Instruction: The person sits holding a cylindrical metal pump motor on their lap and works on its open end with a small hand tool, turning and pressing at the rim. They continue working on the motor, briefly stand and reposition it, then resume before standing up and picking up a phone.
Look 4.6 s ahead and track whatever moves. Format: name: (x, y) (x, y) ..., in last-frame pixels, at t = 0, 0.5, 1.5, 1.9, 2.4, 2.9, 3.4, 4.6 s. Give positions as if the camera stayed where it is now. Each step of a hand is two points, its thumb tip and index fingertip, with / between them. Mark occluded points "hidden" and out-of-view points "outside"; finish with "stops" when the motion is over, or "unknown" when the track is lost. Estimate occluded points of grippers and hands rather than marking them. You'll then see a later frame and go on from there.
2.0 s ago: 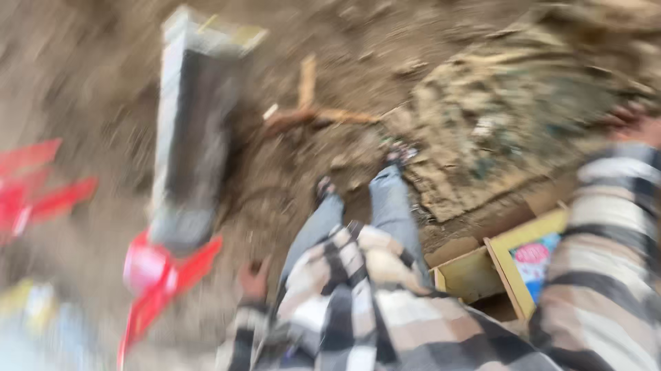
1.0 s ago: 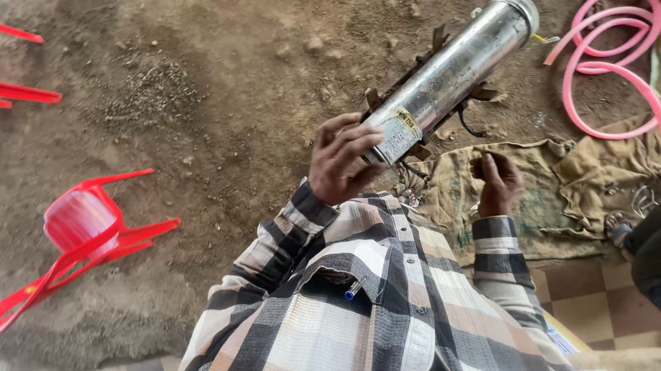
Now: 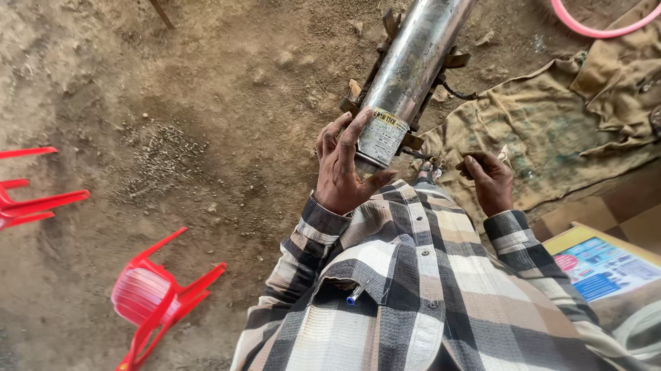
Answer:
cylindrical steel pump motor: (411, 72) (399, 81) (403, 80) (419, 74) (412, 79) (410, 80) (410, 75) (416, 81)
left hand: (397, 178)/(362, 116) (382, 178)/(357, 130) (393, 181)/(362, 118) (397, 188)/(375, 120) (388, 188)/(370, 121) (382, 188)/(369, 116) (385, 184)/(371, 110) (392, 185)/(377, 116)
right hand: (467, 153)/(462, 149) (461, 166)/(456, 162) (462, 176)/(458, 173) (464, 183)/(461, 179) (449, 182)/(446, 178) (443, 181)/(439, 177) (442, 181)/(439, 176) (449, 172)/(451, 162)

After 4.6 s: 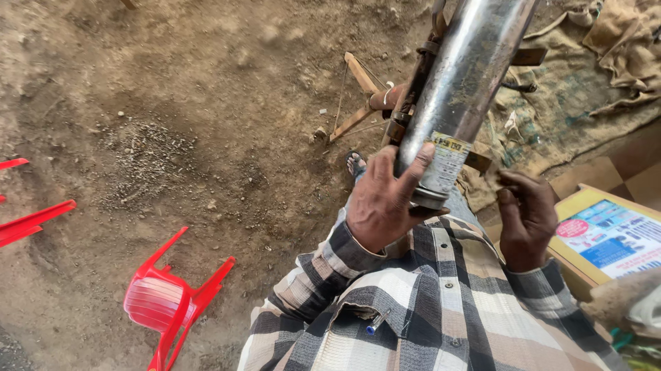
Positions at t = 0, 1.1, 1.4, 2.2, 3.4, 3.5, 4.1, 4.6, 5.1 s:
cylindrical steel pump motor: (467, 91) (463, 67) (464, 67) (455, 76) (450, 84) stops
left hand: (443, 215)/(429, 145) (440, 202)/(432, 151) (440, 210)/(431, 152) (438, 205)/(423, 147) (434, 203)/(418, 146) (433, 202)/(416, 147) (434, 202)/(415, 146) (437, 201)/(413, 145) (442, 206)/(416, 145)
right hand: (502, 190)/(504, 179) (442, 170)/(437, 127) (441, 175)/(458, 114) (431, 171)/(473, 99) (439, 180)/(445, 150) (439, 180)/(440, 151) (439, 180)/(439, 151) (441, 181)/(446, 152) (454, 176)/(454, 149)

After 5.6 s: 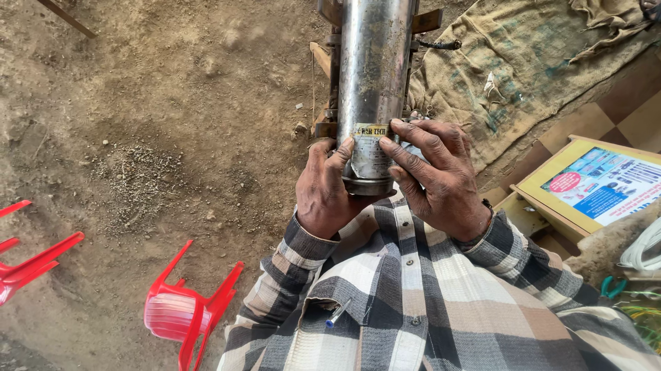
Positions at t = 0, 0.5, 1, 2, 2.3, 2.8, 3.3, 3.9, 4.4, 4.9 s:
cylindrical steel pump motor: (374, 70) (367, 74) (362, 74) (362, 79) (359, 75) (351, 72) stops
left hand: (392, 193)/(347, 140) (385, 192)/(342, 138) (380, 196)/(338, 138) (378, 195)/(339, 140) (377, 199)/(338, 141) (369, 198)/(333, 140) (369, 197)/(332, 140) (370, 194)/(334, 142) stops
right hand: (391, 169)/(384, 140) (388, 165)/(378, 142) (378, 168)/(366, 145) (382, 167)/(371, 146) (381, 166)/(370, 147) (379, 163)/(366, 147) (374, 167)/(365, 148) (371, 165)/(363, 147) (370, 167)/(357, 145) (378, 162)/(375, 131)

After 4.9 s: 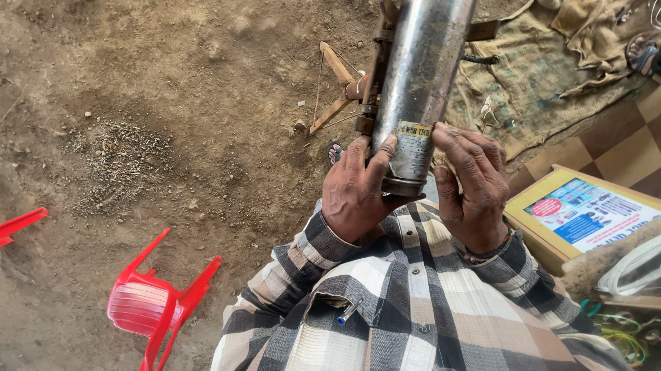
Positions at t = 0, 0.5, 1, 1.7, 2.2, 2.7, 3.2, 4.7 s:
cylindrical steel pump motor: (424, 72) (420, 84) (429, 77) (436, 81) (432, 79) (429, 82) (431, 76) (429, 83)
left hand: (418, 195)/(390, 135) (418, 197)/(389, 137) (434, 198)/(394, 136) (442, 189)/(400, 130) (440, 188)/(396, 130) (437, 186)/(396, 134) (436, 182)/(396, 130) (435, 189)/(381, 131)
right hand: (436, 163)/(440, 132) (450, 176)/(510, 136) (473, 169)/(526, 127) (501, 157)/(546, 118) (502, 161)/(547, 119) (501, 167)/(543, 125) (502, 168)/(538, 126) (497, 175)/(530, 130)

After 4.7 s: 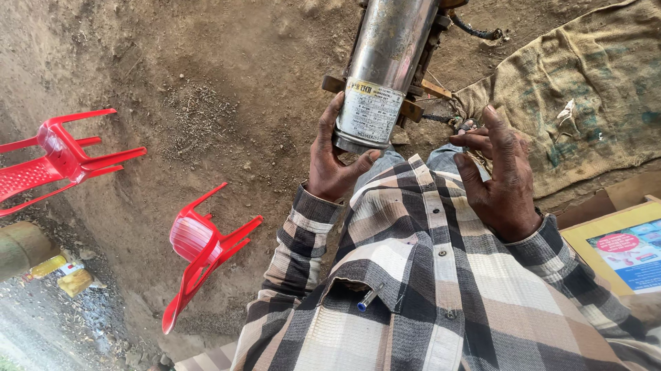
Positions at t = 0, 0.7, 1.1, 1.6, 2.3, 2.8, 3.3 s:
cylindrical steel pump motor: (388, 49) (388, 46) (405, 11) stops
left hand: (379, 158)/(339, 95) (379, 159)/(337, 94) (372, 158)/(326, 102) (298, 145)/(297, 151) (463, 235)/(436, 242) (455, 256)/(438, 270) (455, 238)/(447, 244)
right hand: (459, 158)/(489, 109) (462, 154)/(491, 107) (472, 157)/(503, 113) (441, 212)/(442, 205) (596, 350)/(597, 347) outside outside

